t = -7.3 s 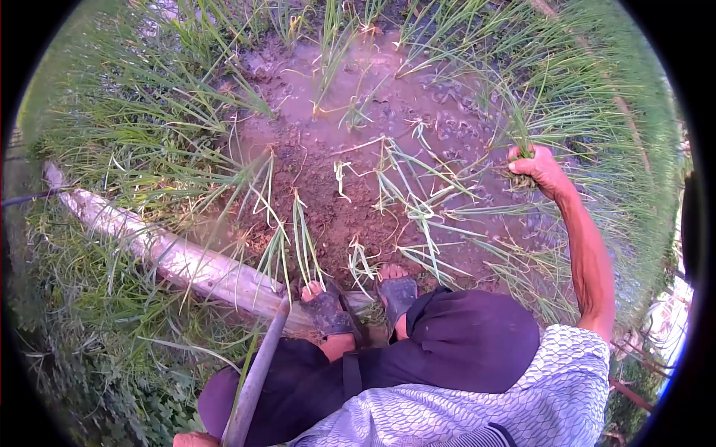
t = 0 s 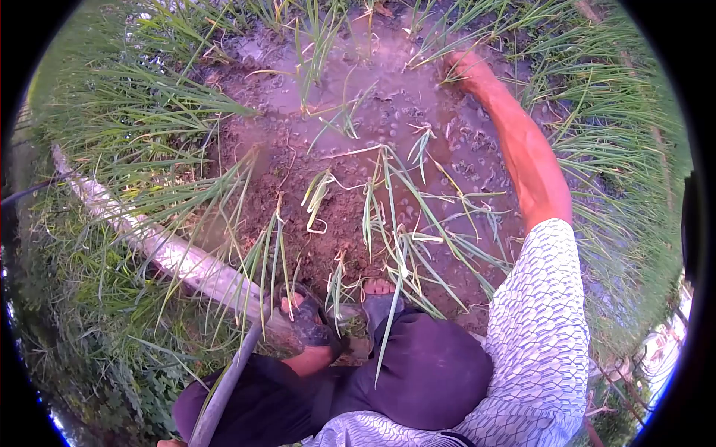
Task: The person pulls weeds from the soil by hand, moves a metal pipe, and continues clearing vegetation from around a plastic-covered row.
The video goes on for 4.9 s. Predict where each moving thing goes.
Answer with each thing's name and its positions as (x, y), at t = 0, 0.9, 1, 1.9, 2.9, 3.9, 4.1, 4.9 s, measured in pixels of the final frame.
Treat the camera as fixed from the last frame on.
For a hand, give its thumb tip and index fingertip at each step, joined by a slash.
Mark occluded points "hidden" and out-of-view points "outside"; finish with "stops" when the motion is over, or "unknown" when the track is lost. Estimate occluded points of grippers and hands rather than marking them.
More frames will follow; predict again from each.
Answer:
long gray metal pipe: (217, 405) (203, 421) (198, 424) (191, 422) (192, 422) (195, 428) (194, 428) (184, 426)
right hand: (452, 78)/(449, 77) (376, 160)/(367, 155) (327, 163)/(321, 156) (281, 177)/(279, 174) (291, 244)/(288, 240) (276, 251)/(270, 250) (274, 262)/(265, 260) (257, 256)/(251, 254)

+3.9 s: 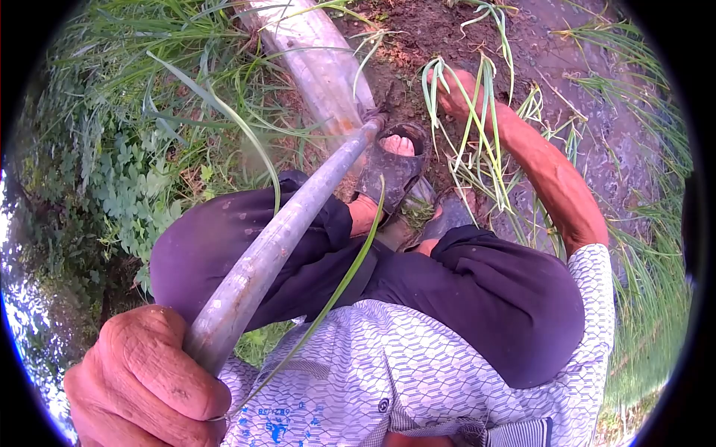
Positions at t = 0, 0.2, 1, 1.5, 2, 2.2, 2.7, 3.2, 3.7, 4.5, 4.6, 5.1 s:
long gray metal pipe: (241, 296) (235, 297) (224, 295) (212, 294) (220, 397) outside outside (207, 378) (186, 340) (176, 285) (176, 280) (149, 283)
long-bladed grass clump: (168, 34) (168, 34) (168, 34) (168, 34) (168, 34) (168, 34) (168, 34) (168, 34) (168, 34) (175, 53) (175, 51) (185, 37)
right hand: (437, 88)/(431, 81) (415, 93)/(407, 83) (396, 72)/(391, 66) (364, 53)/(362, 49) (298, 99)/(279, 76) (201, 166)/(219, 142) (148, 275)/(149, 219) (60, 240)/(71, 172) (80, 277)/(65, 203) (100, 277)/(100, 181) (98, 276)/(101, 182) (90, 271)/(87, 189)

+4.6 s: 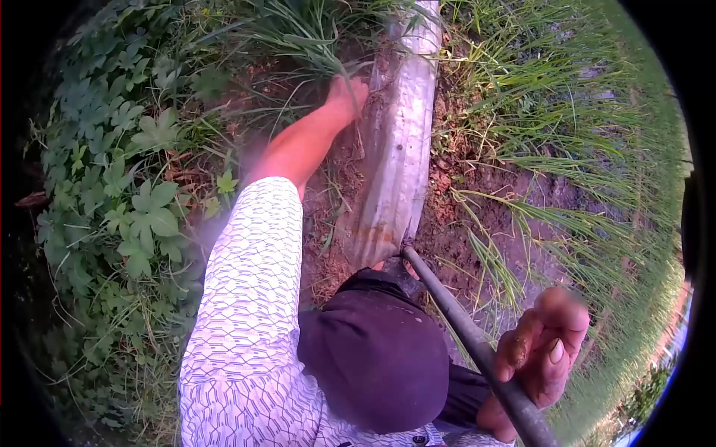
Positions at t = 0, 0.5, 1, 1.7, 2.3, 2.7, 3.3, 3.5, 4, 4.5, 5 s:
long gray metal pipe: (487, 360) (498, 362) (514, 373) (525, 420) (510, 409) (496, 376) (487, 375) (482, 359) stops
long-bladed grass clump: (319, 39) (335, 38) (331, 17) (342, 159) (355, 200) (351, 202) hidden hidden hidden hidden hidden
handful of grass with dry roots: hidden hidden hidden hidden hidden hidden (325, 127) (316, 103) (304, 191) (296, 214) (255, 227)
left hand: (356, 100)/(358, 93) (361, 106)/(360, 101) (352, 92)/(355, 91) (355, 110)/(356, 111) (362, 113)/(360, 117) (362, 111)/(361, 123) (330, 138)/(336, 120) (322, 119)/(321, 112) (310, 213)/(317, 205) (303, 209)/(299, 208) (268, 228)/(268, 206)
right hand: (557, 346)/(561, 301) (561, 343)/(566, 300) (560, 348)/(563, 301) (565, 344)/(565, 317) (565, 356)/(546, 304) (574, 352)/(558, 293) (568, 366)/(541, 318) (574, 355)/(551, 308) (559, 355)/(545, 308) (556, 353)/(546, 304) (549, 359)/(540, 311)

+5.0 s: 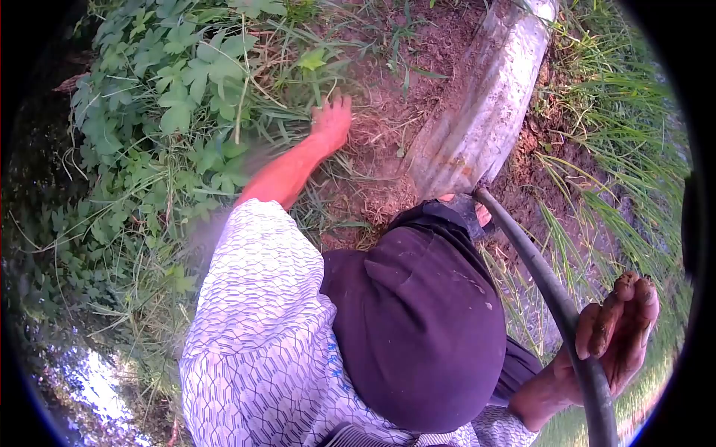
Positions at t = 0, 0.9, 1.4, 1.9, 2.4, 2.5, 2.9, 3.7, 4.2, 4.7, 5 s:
long gray metal pipe: (568, 322) (556, 330) (557, 342) (585, 422) hidden hidden outside stops
handful of grass with dry roots: (324, 121) (331, 137) (205, 139) hidden hidden hidden hidden hidden hidden hidden hidden
thin weed tuft: hidden hidden hidden hidden hidden hidden hidden hidden hidden (496, 5) outside
left hand: (338, 126)/(345, 102) (347, 133)/(335, 127) (184, 118)/(201, 105) (98, 247)/(103, 214) (65, 250)/(78, 203) (43, 201)/(63, 161) unknown
right hand: (637, 333)/(642, 275) (646, 331)/(642, 280) (657, 320)/(636, 265) (633, 339)/(640, 313) (589, 446)/(589, 424) outside/(580, 443) outside unknown

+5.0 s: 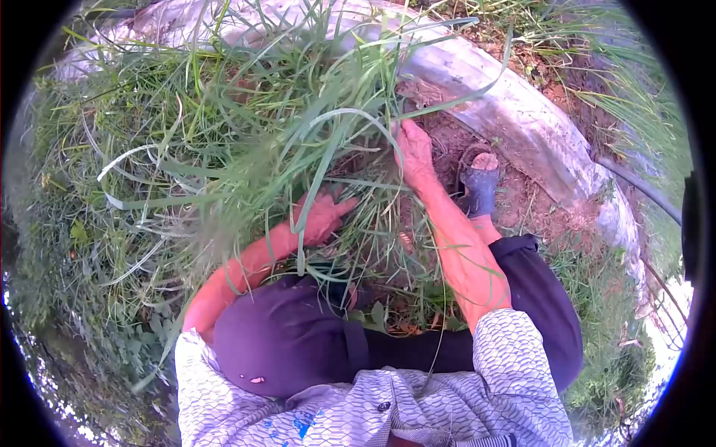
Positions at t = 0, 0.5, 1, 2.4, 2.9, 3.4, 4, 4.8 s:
large tall grass clump: (302, 156) (300, 152) (307, 126) (301, 231) stops
thin weed tuft: (397, 106) (538, 120) hidden hidden hidden hidden hidden hidden
thin grass stalks: hidden hidden hidden (308, 70) (309, 68) (313, 80) (316, 91) (314, 84)
left hand: (336, 223)/(353, 199) (337, 221)/(351, 201) (350, 215)/(351, 163) (291, 106)/(299, 71) (301, 132)/(289, 137) (322, 152)/(315, 155) (325, 153)/(322, 152) (329, 146)/(328, 149)
right hand: (399, 124)/(401, 125) (517, 133)/(501, 134) (354, 184)/(356, 177) (313, 120)/(313, 94) (315, 76)/(303, 84) (321, 86)/(315, 101) (320, 84)/(318, 102) (323, 90)/(324, 98)

